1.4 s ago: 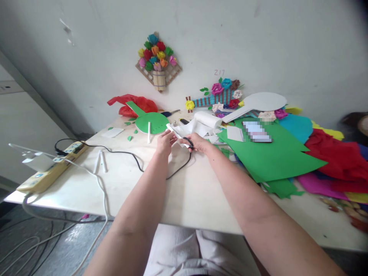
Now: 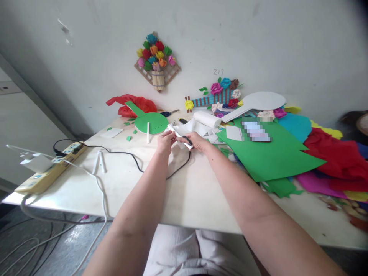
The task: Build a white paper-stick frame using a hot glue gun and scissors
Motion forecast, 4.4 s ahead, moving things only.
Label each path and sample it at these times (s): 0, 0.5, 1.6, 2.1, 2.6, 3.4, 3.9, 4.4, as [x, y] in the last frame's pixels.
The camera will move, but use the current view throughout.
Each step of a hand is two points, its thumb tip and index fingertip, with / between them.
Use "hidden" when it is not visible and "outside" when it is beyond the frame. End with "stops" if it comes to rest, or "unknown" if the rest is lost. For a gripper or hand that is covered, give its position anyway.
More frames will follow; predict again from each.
right hand: [176, 139]/[182, 144] [176, 139]/[182, 143] [178, 135]/[182, 140] [179, 135]/[183, 140] [176, 136]/[183, 141] [177, 136]/[183, 140] [177, 137]/[183, 141] [180, 132]/[181, 139]

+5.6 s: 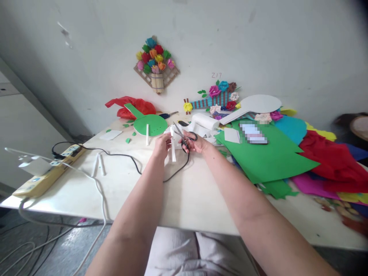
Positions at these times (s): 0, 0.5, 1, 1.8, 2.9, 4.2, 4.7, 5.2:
rolled white paper stick: [173, 143] [174, 144] [174, 143] [169, 138] [158, 136] [170, 140] stops
black-handled scissors: [184, 136] [183, 136] [182, 139] [194, 134] [201, 141] hidden hidden hidden
white paper sheet: [183, 132] [183, 131] [183, 131] [206, 133] stops
left hand: [172, 137]/[173, 135] [173, 138]/[174, 134] [173, 137]/[173, 135] [165, 133]/[163, 131] [151, 131]/[150, 129] [163, 131]/[164, 133] [160, 130]/[162, 132] [153, 127]/[159, 131]
right hand: [183, 131]/[180, 142] [181, 131]/[178, 141] [178, 133]/[178, 141] [188, 134]/[195, 135] [166, 152]/[169, 147] [172, 145]/[173, 146] stops

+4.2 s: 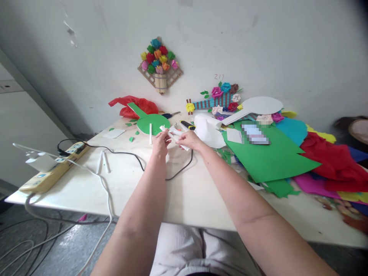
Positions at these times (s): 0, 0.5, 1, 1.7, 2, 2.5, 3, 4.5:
rolled white paper stick: [174, 139] [174, 140] [175, 138] [170, 132] [166, 132] [162, 133] [159, 131] [164, 133]
white hot glue gun: [176, 131] [176, 131] [176, 131] [176, 131] [176, 131] [172, 131] [177, 121] [189, 137]
left hand: [168, 129]/[168, 131] [164, 129]/[166, 130] [157, 126]/[163, 130] [171, 130]/[170, 133] [167, 129]/[166, 133] [163, 129]/[162, 133] [159, 127]/[158, 131] [164, 131]/[163, 133]
right hand: [176, 143]/[177, 144] [175, 144]/[178, 145] [177, 143]/[179, 143] [172, 141]/[174, 144] [177, 130]/[178, 135] [178, 135]/[177, 132] [177, 127]/[177, 125] [187, 142]/[191, 147]

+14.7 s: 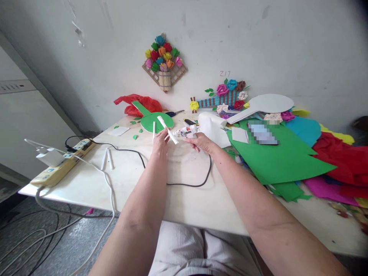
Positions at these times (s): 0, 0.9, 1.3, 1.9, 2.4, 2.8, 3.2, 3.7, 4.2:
right hand: [184, 140]/[190, 143] [184, 137]/[187, 136] [184, 140]/[188, 142] stops

